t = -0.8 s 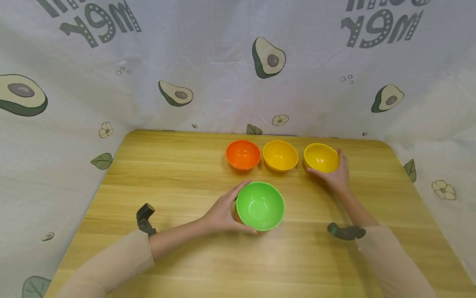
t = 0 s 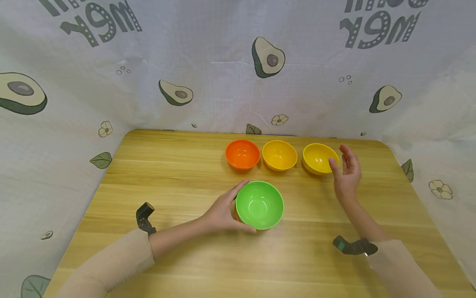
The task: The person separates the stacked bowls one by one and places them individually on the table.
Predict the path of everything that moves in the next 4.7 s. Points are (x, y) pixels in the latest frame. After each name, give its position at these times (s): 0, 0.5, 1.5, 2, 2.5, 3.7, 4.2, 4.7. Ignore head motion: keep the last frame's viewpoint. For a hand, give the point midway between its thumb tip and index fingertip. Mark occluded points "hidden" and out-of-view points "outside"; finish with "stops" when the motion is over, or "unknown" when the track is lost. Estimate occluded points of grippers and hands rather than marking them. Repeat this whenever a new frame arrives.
right hand: (347, 151) (337, 152) (279, 197) (275, 202) (273, 208) (271, 206) (271, 205) (274, 201)

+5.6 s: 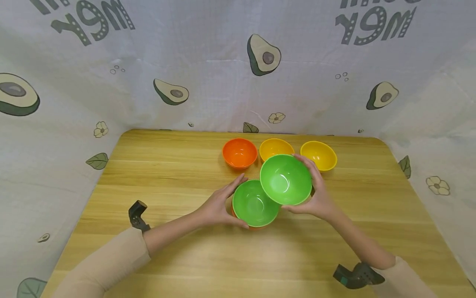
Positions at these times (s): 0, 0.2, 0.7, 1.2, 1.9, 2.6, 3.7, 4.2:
green bowl: (286, 180) (297, 175) (316, 172) (344, 165) (360, 161) stops
right hand: (299, 182) (310, 178) (330, 175) (358, 168) (374, 160) (374, 160) (390, 159) (379, 155)

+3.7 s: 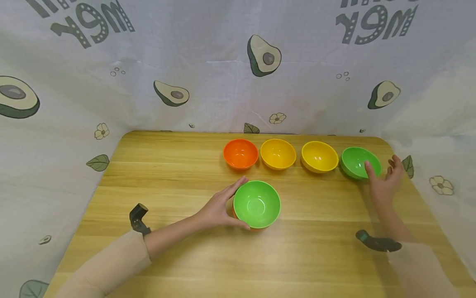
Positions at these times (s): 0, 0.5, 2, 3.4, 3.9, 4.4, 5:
green bowl: (257, 204) (257, 204) (257, 204) (256, 205) (256, 204) (257, 202) (275, 188)
right hand: (392, 158) (381, 155) (304, 180) (270, 205) (269, 207) (269, 204) (288, 191)

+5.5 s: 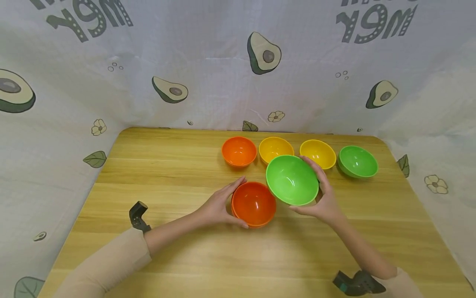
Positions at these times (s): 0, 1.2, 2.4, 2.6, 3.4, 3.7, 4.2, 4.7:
green bowl: (292, 180) (346, 183) (378, 202) (375, 203) (371, 203) stops
right hand: (307, 184) (360, 188) (394, 204) (390, 205) (387, 208) (397, 206) (379, 194) (345, 184)

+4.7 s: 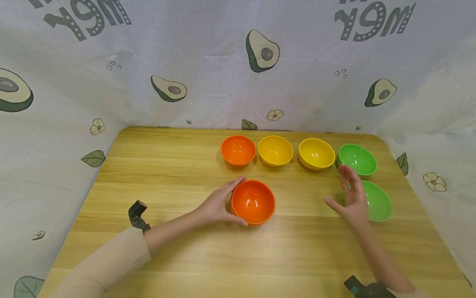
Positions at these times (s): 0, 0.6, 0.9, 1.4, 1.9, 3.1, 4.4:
orange bowl: (253, 202) (253, 202) (253, 202) (253, 202) (252, 202) (253, 202) (279, 191)
right hand: (344, 182) (311, 180) (292, 188) (269, 199) (264, 204) (263, 203) (291, 194)

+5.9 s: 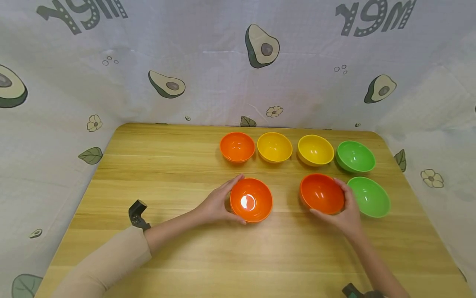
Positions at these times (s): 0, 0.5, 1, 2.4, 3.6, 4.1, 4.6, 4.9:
right hand: (334, 196) (332, 193) (331, 194) (320, 185) (268, 194) (262, 202) stops

